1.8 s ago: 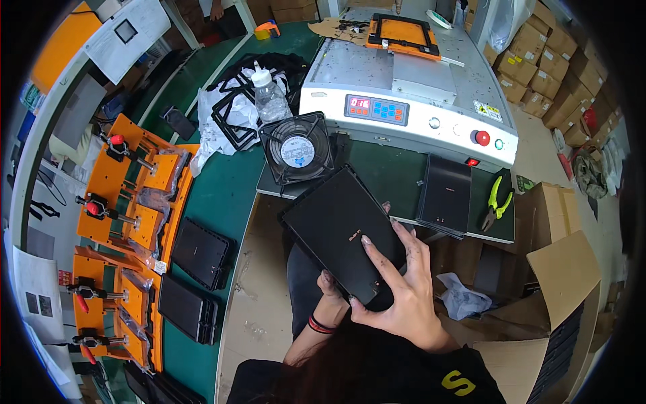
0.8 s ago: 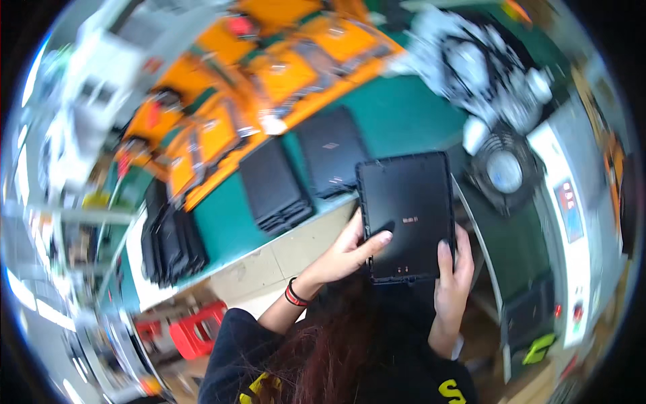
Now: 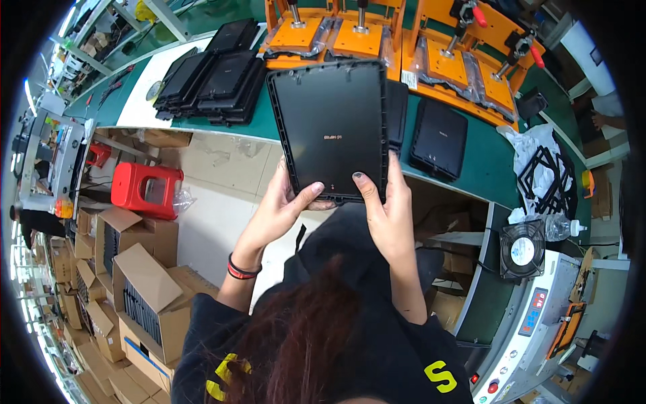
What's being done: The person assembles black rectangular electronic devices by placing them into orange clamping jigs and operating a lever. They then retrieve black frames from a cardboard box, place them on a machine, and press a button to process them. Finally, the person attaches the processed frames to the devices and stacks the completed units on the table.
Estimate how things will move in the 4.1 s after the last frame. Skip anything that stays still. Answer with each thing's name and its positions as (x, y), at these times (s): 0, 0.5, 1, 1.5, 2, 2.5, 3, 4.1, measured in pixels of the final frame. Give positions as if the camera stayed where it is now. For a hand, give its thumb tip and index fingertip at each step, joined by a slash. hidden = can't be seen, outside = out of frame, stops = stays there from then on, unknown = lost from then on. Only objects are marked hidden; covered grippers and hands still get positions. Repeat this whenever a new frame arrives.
black tablet case: (330, 131) (290, 117) (308, 114) (313, 136) (297, 97) (293, 53) (281, 45) hidden
left hand: (318, 184)/(308, 144) (276, 160)/(280, 136) (288, 93)/(299, 96) outside outside outside/(244, 5) (274, 13)/(274, 20) (271, 9)/(287, 12)
right hand: (358, 172)/(372, 146) (296, 176)/(289, 148) (310, 168)/(305, 157) (307, 192)/(305, 179) (293, 135)/(290, 124) (287, 59)/(285, 59) (284, 43)/(282, 45) (291, 49)/(286, 57)

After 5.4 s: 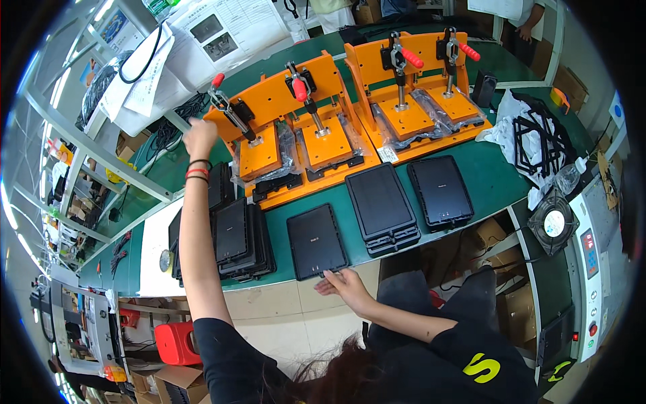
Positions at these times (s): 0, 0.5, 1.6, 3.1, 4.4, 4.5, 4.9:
black tablet case: (317, 241) (325, 253) (337, 245) (464, 181) hidden hidden hidden
left hand: (209, 115)/(196, 124) (180, 57)/(195, 66) (311, 154)/(308, 140) (427, 123)/(435, 132) (559, 272)/(556, 268) (557, 271)/(556, 265) (556, 275)/(557, 272)
right hand: (325, 271)/(320, 278) (341, 285)/(335, 289) (351, 294)/(348, 288) (452, 232)/(455, 213) unknown

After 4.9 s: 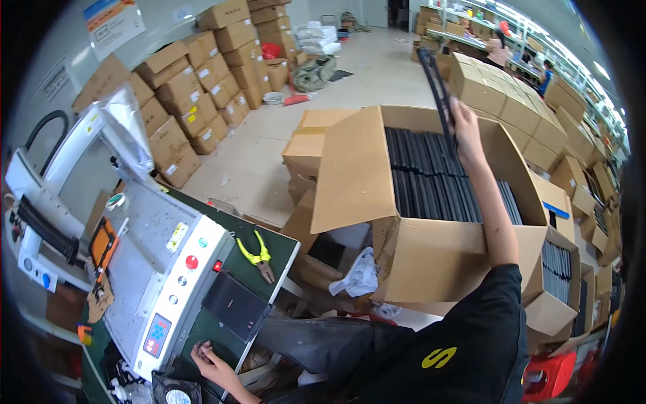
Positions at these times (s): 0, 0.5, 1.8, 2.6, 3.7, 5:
black rectangular plastic frame: (439, 99) (286, 349) (220, 378) (257, 392) (265, 390) hidden
left hand: (201, 349)/(199, 342) (287, 362)/(287, 346) outside (194, 403)/(196, 399) (144, 324)/(125, 327) (128, 267)/(122, 250)
right hand: (453, 100)/(439, 108) (307, 349)/(309, 341) (283, 399)/(264, 394) (310, 379)/(299, 373) (309, 375)/(302, 375) (327, 321)/(319, 318)

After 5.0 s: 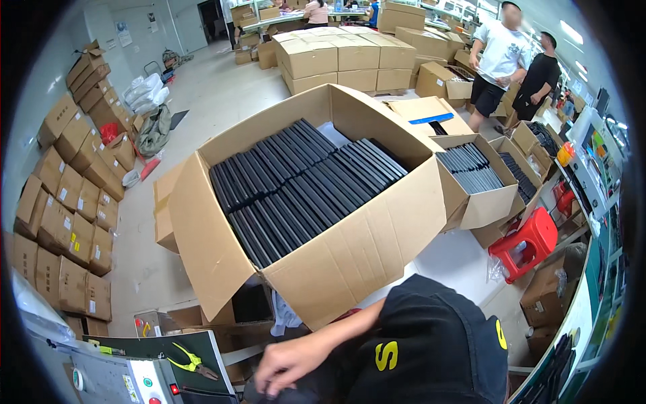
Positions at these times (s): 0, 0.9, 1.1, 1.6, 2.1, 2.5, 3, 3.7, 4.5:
right hand: (272, 396)/(267, 394) outside outside outside (168, 387)/(143, 378) outside outside outside outside

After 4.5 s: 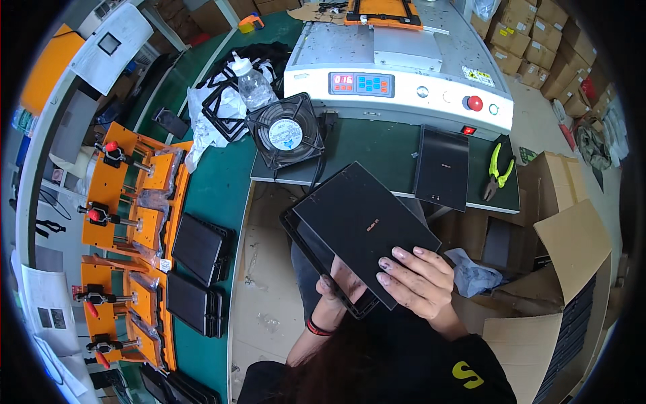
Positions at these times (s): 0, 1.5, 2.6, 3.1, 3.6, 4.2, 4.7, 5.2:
black rectangular plastic frame: (338, 252) (349, 243) (227, 242) (181, 236) (159, 169) (198, 131) (191, 168) (184, 176)
flat black panel with logo: (365, 231) (352, 240) (227, 242) (180, 236) (158, 169) (198, 131) (190, 168) (183, 176)
red-handled clamp lever: (110, 146) (110, 146) (110, 146) (110, 146) (110, 146) (109, 148) (94, 138) (81, 144)
left hand: (312, 284)/(355, 229) (290, 259)/(356, 213) (234, 265)/(218, 246) (199, 267)/(199, 251) (169, 204)/(169, 190) (143, 149)/(123, 138) (91, 116)/(90, 131) (134, 186)/(135, 200)
right hand: (388, 282)/(379, 278) (371, 289)/(354, 271) (236, 219)/(231, 207) (212, 236)/(197, 197) (195, 196)/(185, 179) (211, 154)/(207, 145) (207, 185)/(199, 182) (179, 180)/(179, 174)

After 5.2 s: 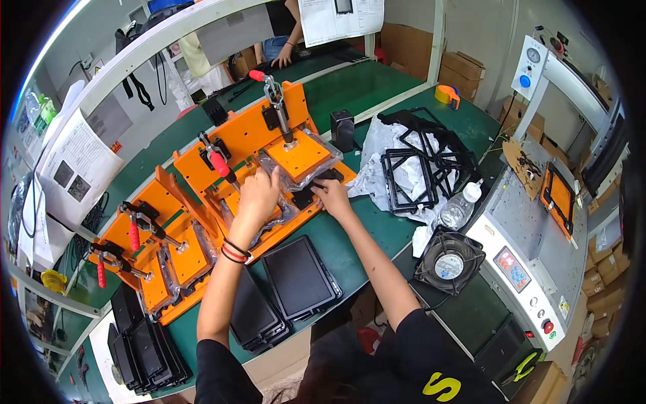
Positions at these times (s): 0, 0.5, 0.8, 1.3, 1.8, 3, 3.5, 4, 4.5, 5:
black tablet case: hidden hidden (310, 191) (326, 194) (378, 232) (305, 279) (308, 260) (297, 272) (299, 276) hidden
left hand: (277, 165)/(263, 174) (275, 173)/(276, 176) (273, 160)/(284, 162) (270, 158)/(278, 162) (214, 37)/(236, 33) (233, 187)/(278, 182) (234, 184)/(282, 182) (278, 190)/(307, 209) (277, 203)/(301, 209) (470, 364)/(464, 350)
right hand: (311, 189)/(312, 181) (314, 176)/(310, 180) (318, 174)/(313, 184) (338, 202)/(333, 213) (404, 265)/(394, 273) (350, 304)/(349, 293) (333, 296)/(341, 294) (305, 310)/(316, 314) (305, 312)/(318, 316) (488, 365)/(490, 362)

